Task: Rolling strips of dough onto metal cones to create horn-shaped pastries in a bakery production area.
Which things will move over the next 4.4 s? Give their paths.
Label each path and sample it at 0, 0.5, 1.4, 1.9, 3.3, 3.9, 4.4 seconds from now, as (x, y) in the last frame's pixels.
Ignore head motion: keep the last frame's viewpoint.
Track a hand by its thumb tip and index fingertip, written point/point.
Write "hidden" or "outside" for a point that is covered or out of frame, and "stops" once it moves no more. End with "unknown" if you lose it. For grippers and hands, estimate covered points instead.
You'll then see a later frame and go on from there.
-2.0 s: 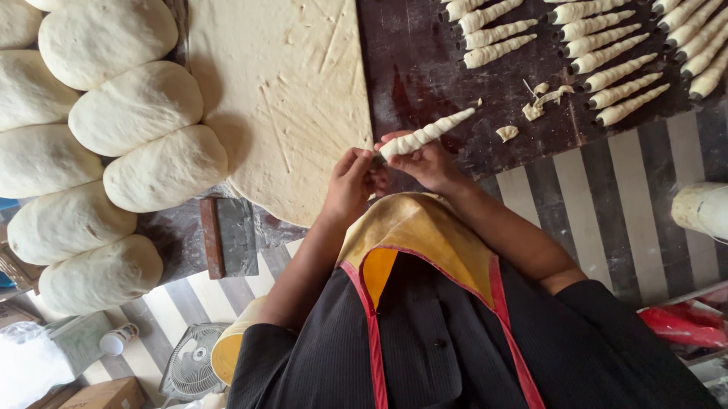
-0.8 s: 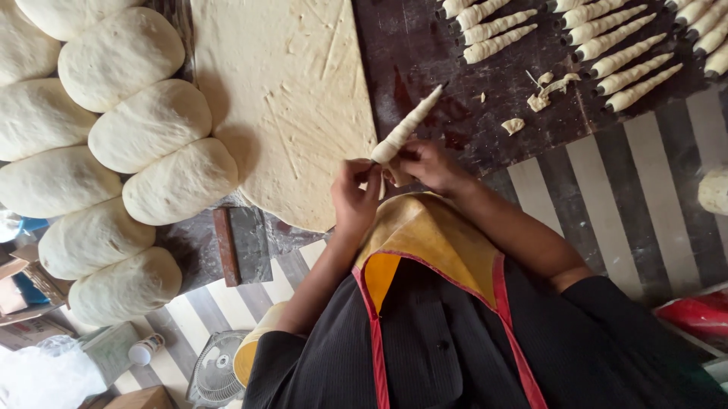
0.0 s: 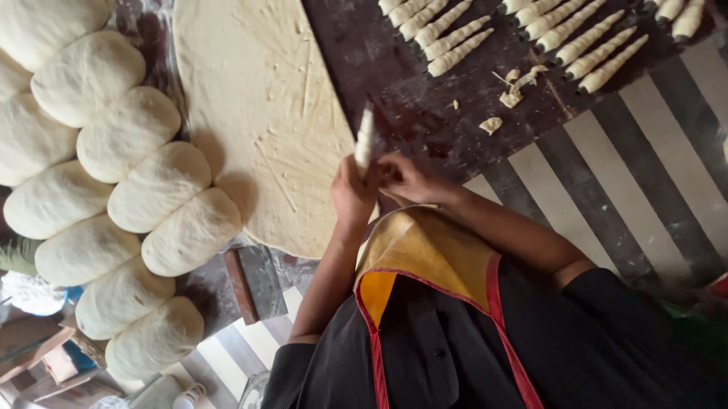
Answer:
dough-wrapped metal cone: (364, 142) (393, 123) (382, 129) (395, 116) (426, 90) (472, 58) (472, 58)
small rectangular dough offcut: hidden (453, 150) hidden hidden (377, 172) (377, 172) (414, 164)
left hand: (375, 164)/(364, 160) (401, 137)/(393, 134) (413, 130)/(410, 116) (419, 131)/(413, 117) (422, 115)/(413, 91) (342, 188)/(335, 180) (296, 287)/(280, 288)
right hand: (379, 184)/(376, 165) (427, 165)/(420, 143) (423, 128)/(413, 139) (417, 142)/(408, 141) (449, 147)/(445, 133) (432, 154)/(426, 150) (423, 146)/(419, 145)

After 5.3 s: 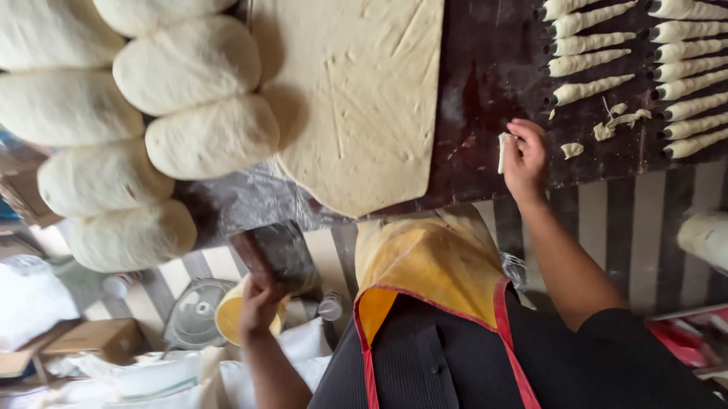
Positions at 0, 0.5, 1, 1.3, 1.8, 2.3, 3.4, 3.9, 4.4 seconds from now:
metal dough scraper with wooden handle: (275, 259) outside outside outside (436, 25) (413, 183) (397, 68) outside outside
small rectangular dough offcut: (504, 152) (510, 130) stops
left hand: (282, 279)/(275, 255) outside outside (423, 57)/(416, 40) (424, 87)/(418, 41) (406, 217)/(399, 173) (372, 109)/(349, 49) outside (397, 43)/outside
right hand: (509, 137)/(513, 125) outside unknown

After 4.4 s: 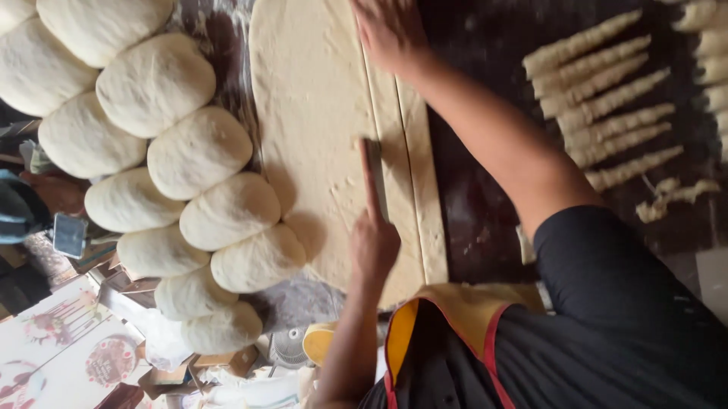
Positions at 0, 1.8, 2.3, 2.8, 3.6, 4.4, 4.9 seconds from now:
metal dough scraper with wooden handle: (373, 180) (349, 124) (370, 104) (389, 85) (387, 209) (359, 186) outside
left hand: (381, 221)/(360, 174) (352, 157)/(309, 114) outside (400, 140)/(380, 92) (394, 248)/(378, 208) (361, 216)/(327, 177) outside

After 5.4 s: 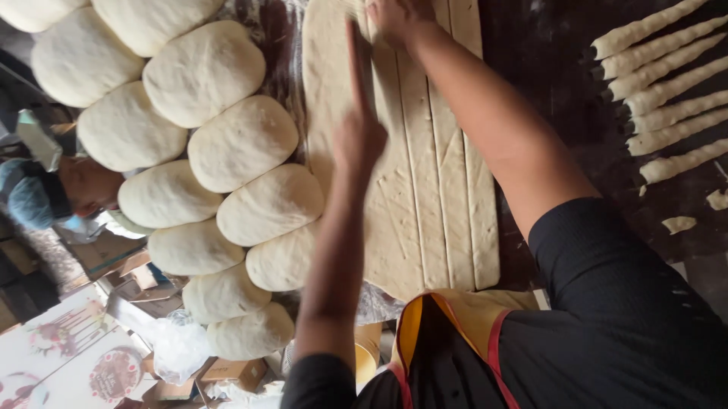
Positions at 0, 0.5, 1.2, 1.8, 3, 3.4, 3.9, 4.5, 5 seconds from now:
metal dough scraper with wooden handle: (359, 68) (376, 225) (372, 323) (354, 196) (399, 104) (389, 141) (392, 221) (433, 103) outside
left hand: (370, 122)/(356, 94) (383, 265)/(366, 229) (386, 352)/(366, 319) (358, 224)/(330, 188) (402, 152)/(390, 99) (394, 185)/(384, 137) (390, 256)/(384, 223) (432, 135)/(406, 87) outside

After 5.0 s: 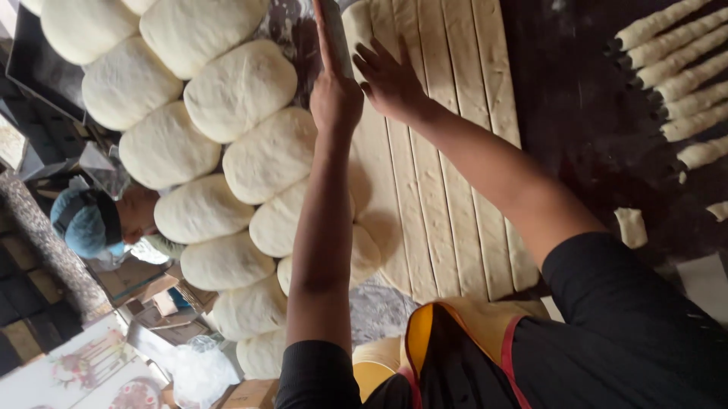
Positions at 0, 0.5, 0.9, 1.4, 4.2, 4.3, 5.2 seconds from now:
metal dough scraper with wooden handle: (331, 38) (364, 197) (355, 226) (358, 296) (336, 353) stops
left hand: (350, 82)/(317, 27) (377, 231)/(360, 195) (364, 273)/(346, 232) (364, 334)/(346, 299) (373, 294)/(363, 303) (372, 294)/(363, 304) (370, 257)/(372, 260)
right hand: (363, 90)/(356, 56) (350, 80)/(343, 59) (366, 250)/(360, 219) (366, 289)/(359, 267) unknown

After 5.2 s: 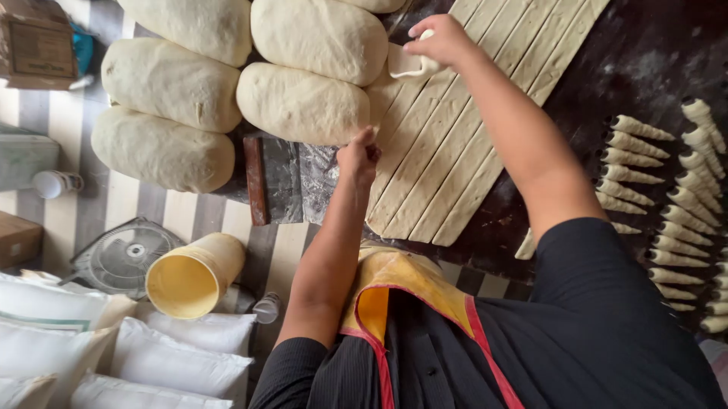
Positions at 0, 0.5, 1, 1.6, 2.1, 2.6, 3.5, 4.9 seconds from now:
metal dough scraper with wooden handle: (274, 181) (274, 181) (274, 181) (274, 181) (274, 181) (274, 181) (274, 181) (325, 183)
long loose dough strip: (394, 80) (377, 96) (453, 200) (595, 199) (612, 137) (617, 118) (584, 144) (573, 164)
left hand: (370, 127)/(367, 131) (375, 117)/(368, 109) (403, 241)/(402, 231) (535, 253)/(539, 246) (517, 217)/(510, 213) (516, 223)/(499, 214) (396, 214)/(381, 202) (337, 212)/(327, 185)
right hand: (405, 49)/(409, 36) (386, 75)/(389, 66) (485, 185)/(478, 178) (608, 172)/(607, 159) (685, 76)/(682, 63) (703, 18)/(702, 22) (610, 78)/(647, 54) (533, 218)/(564, 205)

